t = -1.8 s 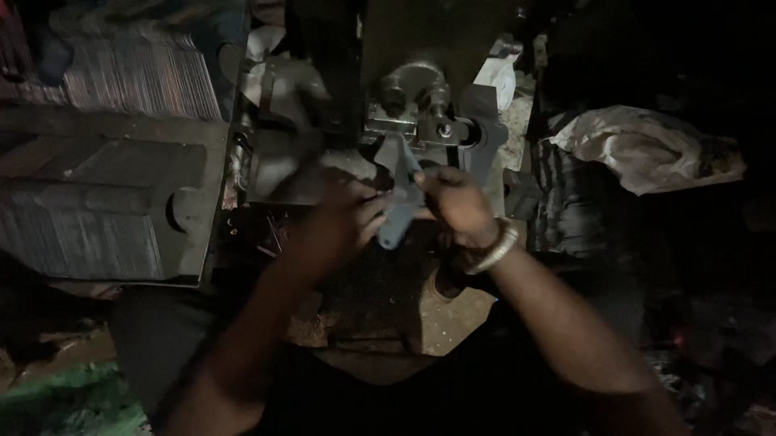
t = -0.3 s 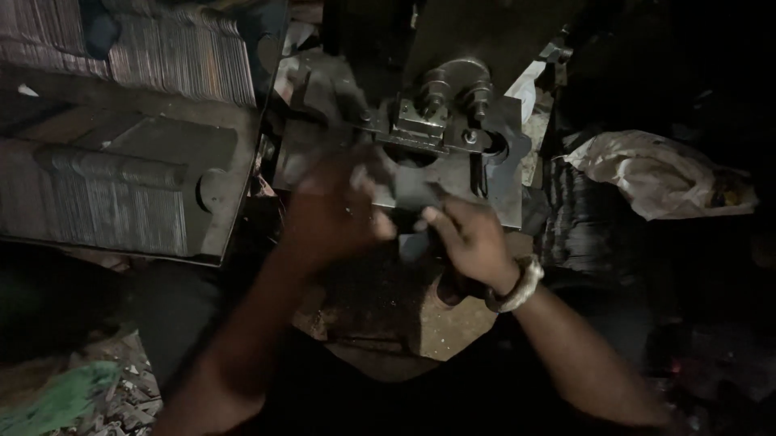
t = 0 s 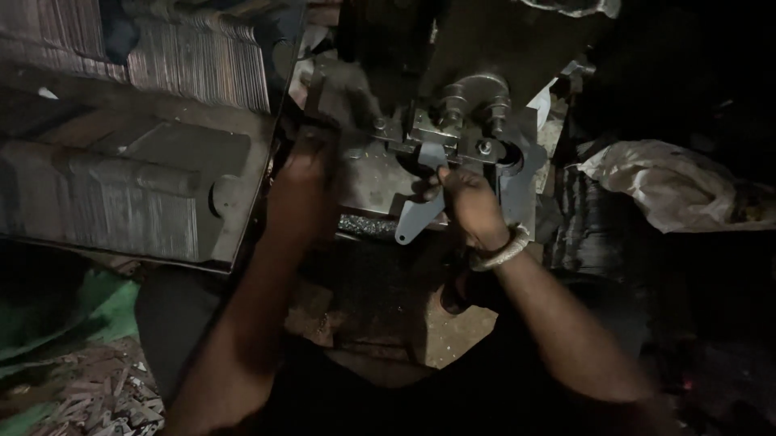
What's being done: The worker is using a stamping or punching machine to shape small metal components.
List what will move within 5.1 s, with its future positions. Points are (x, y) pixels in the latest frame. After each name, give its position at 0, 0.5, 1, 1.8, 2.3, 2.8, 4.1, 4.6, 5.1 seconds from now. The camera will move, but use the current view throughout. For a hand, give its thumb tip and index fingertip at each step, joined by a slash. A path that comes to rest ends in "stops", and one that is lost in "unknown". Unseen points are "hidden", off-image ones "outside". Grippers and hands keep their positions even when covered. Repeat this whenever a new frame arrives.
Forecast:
notched flat metal plate: (430, 194) (431, 196) (498, 205) (527, 169) (527, 169) (527, 169) hidden hidden hidden
notched flat metal plate: (349, 131) (350, 138) (443, 186) (445, 189) (427, 216) (434, 194) (532, 171) (522, 173) (522, 173)
notched flat metal plate: hidden hidden hidden hidden hidden (340, 128) (451, 184) (443, 187) (436, 201)
left hand: (334, 174)/(331, 147) (351, 187)/(353, 169) (433, 230)/(439, 203) (435, 234)/(437, 208) (411, 231)/(407, 191) (325, 186)/(328, 149) (438, 230)/(443, 198) (438, 231)/(439, 206) (328, 173)/(320, 145)
right hand: (442, 166)/(432, 186) (439, 169)/(426, 188) (517, 200)/(524, 186) (452, 224)/(446, 188) (446, 236)/(447, 229) (447, 166)/(432, 185) (555, 152)/(569, 143) (445, 224)/(439, 179) (447, 190)/(438, 203)

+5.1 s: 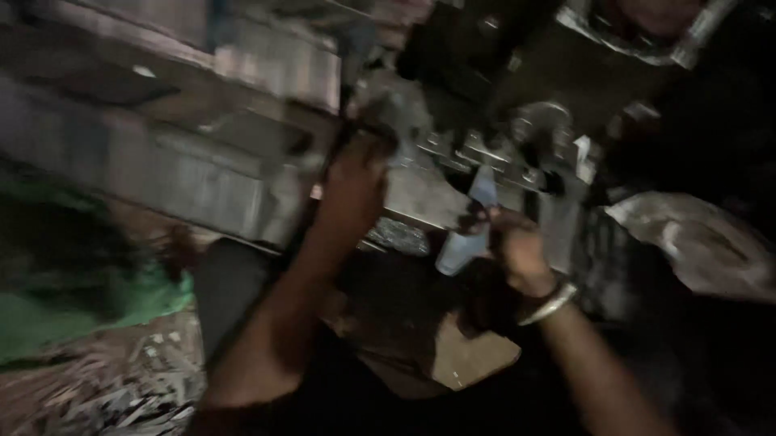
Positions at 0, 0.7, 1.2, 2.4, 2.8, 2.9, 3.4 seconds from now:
notched flat metal plate: (480, 223) (496, 212) (556, 232) hidden hidden hidden hidden
notched flat metal plate: (403, 136) (444, 184) (501, 215) hidden hidden hidden (485, 239)
left hand: (394, 175)/(394, 148) (434, 219)/(442, 195) (478, 255)/(486, 233) (497, 242)/(510, 207) (414, 194)/(416, 173) (405, 192)/(411, 173) (423, 217)/(435, 183)
right hand: (494, 213)/(482, 224) (513, 232)/(504, 206) (573, 237)/(577, 232) unknown

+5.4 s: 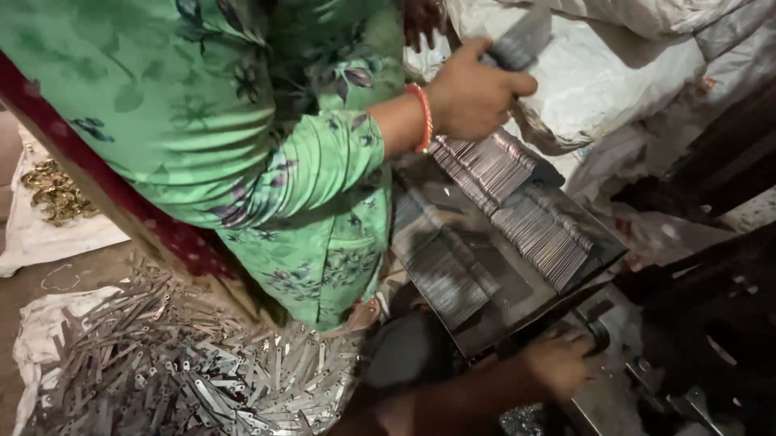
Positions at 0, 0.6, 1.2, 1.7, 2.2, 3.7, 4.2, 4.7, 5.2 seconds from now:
notched flat metal plate: hidden hidden hidden (509, 309) outside outside outside hidden hidden
notched flat metal plate: hidden hidden hidden (496, 278) (645, 397) outside outside outside outside
notched flat metal plate: hidden hidden hidden hidden hidden (606, 340) (645, 419) outside outside
left hand: (591, 382)/(608, 365) (591, 384)/(595, 371) (593, 376)/(604, 364) (487, 323)/(499, 302) (614, 427)/(632, 404) (564, 359)/(579, 342) outside/(633, 424) outside outside

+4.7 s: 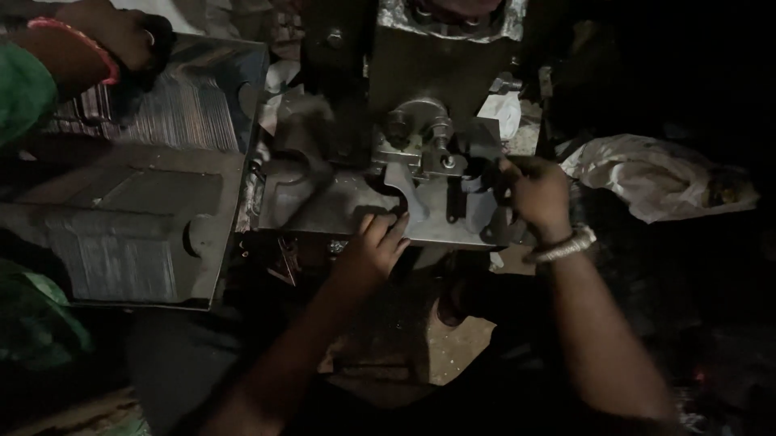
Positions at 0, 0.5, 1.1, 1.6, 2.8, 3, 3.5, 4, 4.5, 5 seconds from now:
notched flat metal plate: (412, 206) (413, 210) (405, 241) (401, 215) (494, 183) (488, 182) stops
notched flat metal plate: hidden hidden hidden (304, 173) (411, 206) (412, 207) (408, 213) (401, 215) (399, 216) (448, 231)
notched flat metal plate: hidden hidden hidden hidden hidden hidden hidden (304, 170) (304, 170) (363, 208)
left hand: (407, 247)/(407, 217) (406, 247)/(406, 221) (347, 239)/(337, 218) (297, 214)/(294, 184) (406, 249)/(408, 217) (405, 250)/(405, 219) (400, 259)/(398, 232) (295, 212)/(291, 183) (308, 209)/(298, 183) (351, 240)/(362, 215)
right hand: (500, 165)/(502, 166) (465, 203)/(462, 193) (410, 243)/(412, 245) (411, 192)/(398, 206) (511, 153)/(523, 139) (486, 182)/(493, 167) (411, 243)/(403, 214) (410, 192)/(400, 209) (407, 189)/(400, 206) (460, 222)/(454, 222)

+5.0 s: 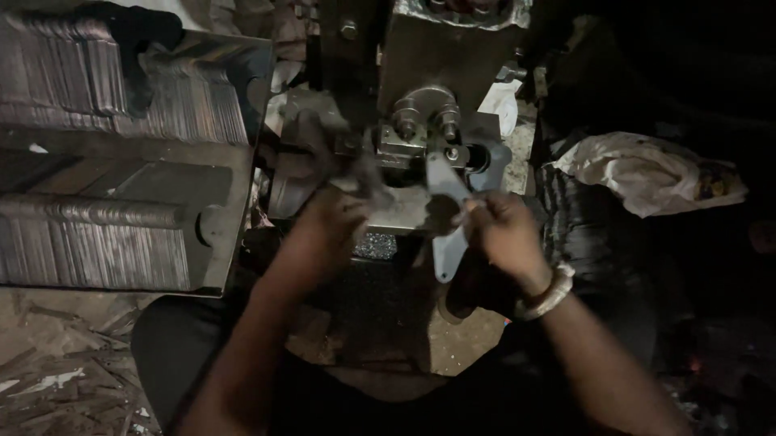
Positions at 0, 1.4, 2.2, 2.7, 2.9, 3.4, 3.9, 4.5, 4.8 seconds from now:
notched flat metal plate: (455, 216) (493, 176) (496, 172) (496, 172) (496, 172) (496, 172) hidden hidden hidden
notched flat metal plate: (373, 191) (420, 192) (395, 221) (407, 200) (406, 202) (432, 229) (511, 173) (492, 170) (492, 170)
notched flat metal plate: hidden hidden hidden (320, 159) (320, 159) (404, 200) (420, 193) (418, 188) (397, 233)
left hand: (362, 222)/(373, 199) (414, 231)/(414, 204) (368, 226)/(367, 194) (309, 206)/(311, 170) (314, 191)/(311, 163) (389, 241)/(395, 217) (414, 232)/(416, 209) (415, 235)/(414, 205) (379, 234)/(375, 193)
right hand: (466, 207)/(460, 207) (501, 146)/(509, 141) (421, 237)/(421, 233) (418, 178)/(409, 190) (417, 180)/(406, 189) (449, 203)/(446, 204) (509, 146)/(514, 140) (426, 230)/(417, 186) (426, 243)/(420, 229)

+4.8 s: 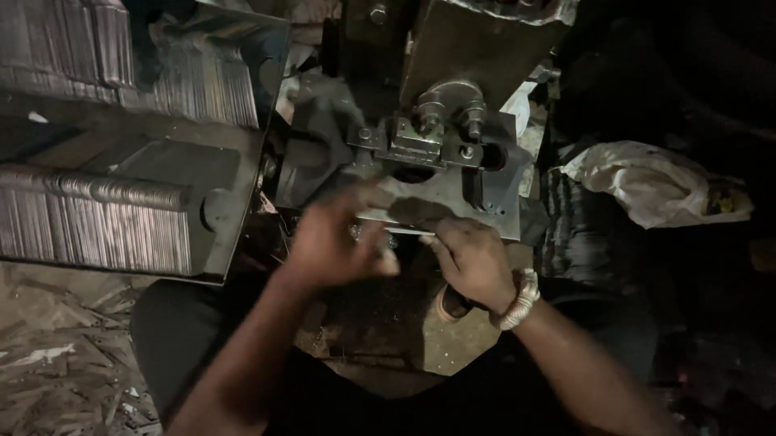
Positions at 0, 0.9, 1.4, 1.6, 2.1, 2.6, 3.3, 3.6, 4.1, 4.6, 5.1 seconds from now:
notched flat metal plate: (406, 226) (418, 196) (484, 203) (510, 181) (507, 168) (507, 168) (507, 168) (507, 168) hidden hidden hidden
notched flat metal plate: hidden (329, 141) (427, 192) (430, 190) (430, 188) (401, 225) (418, 197) (415, 198) (515, 178) (512, 169) (512, 169)
notched flat metal plate: hidden hidden hidden hidden hidden hidden (328, 138) (378, 173) (431, 189) (433, 187) (421, 204)
left hand: (389, 227)/(386, 184) (313, 177)/(319, 151) (415, 233)/(420, 205) (423, 232)/(424, 201) (421, 231)/(423, 199) (392, 227)/(383, 180) (315, 184)/(320, 158) (352, 218)/(364, 184) (422, 232)/(424, 201) (422, 230)/(426, 200) (415, 238)/(416, 208)
right hand: (435, 239)/(429, 224) (429, 175)/(416, 187) (492, 196)/(495, 203) (521, 164)/(525, 163) (482, 180)/(482, 169) (431, 239)/(430, 229) (430, 174)/(417, 186) (431, 176)/(416, 190) (527, 170)/(535, 164) (527, 162)/(536, 151) (432, 232)/(428, 207)

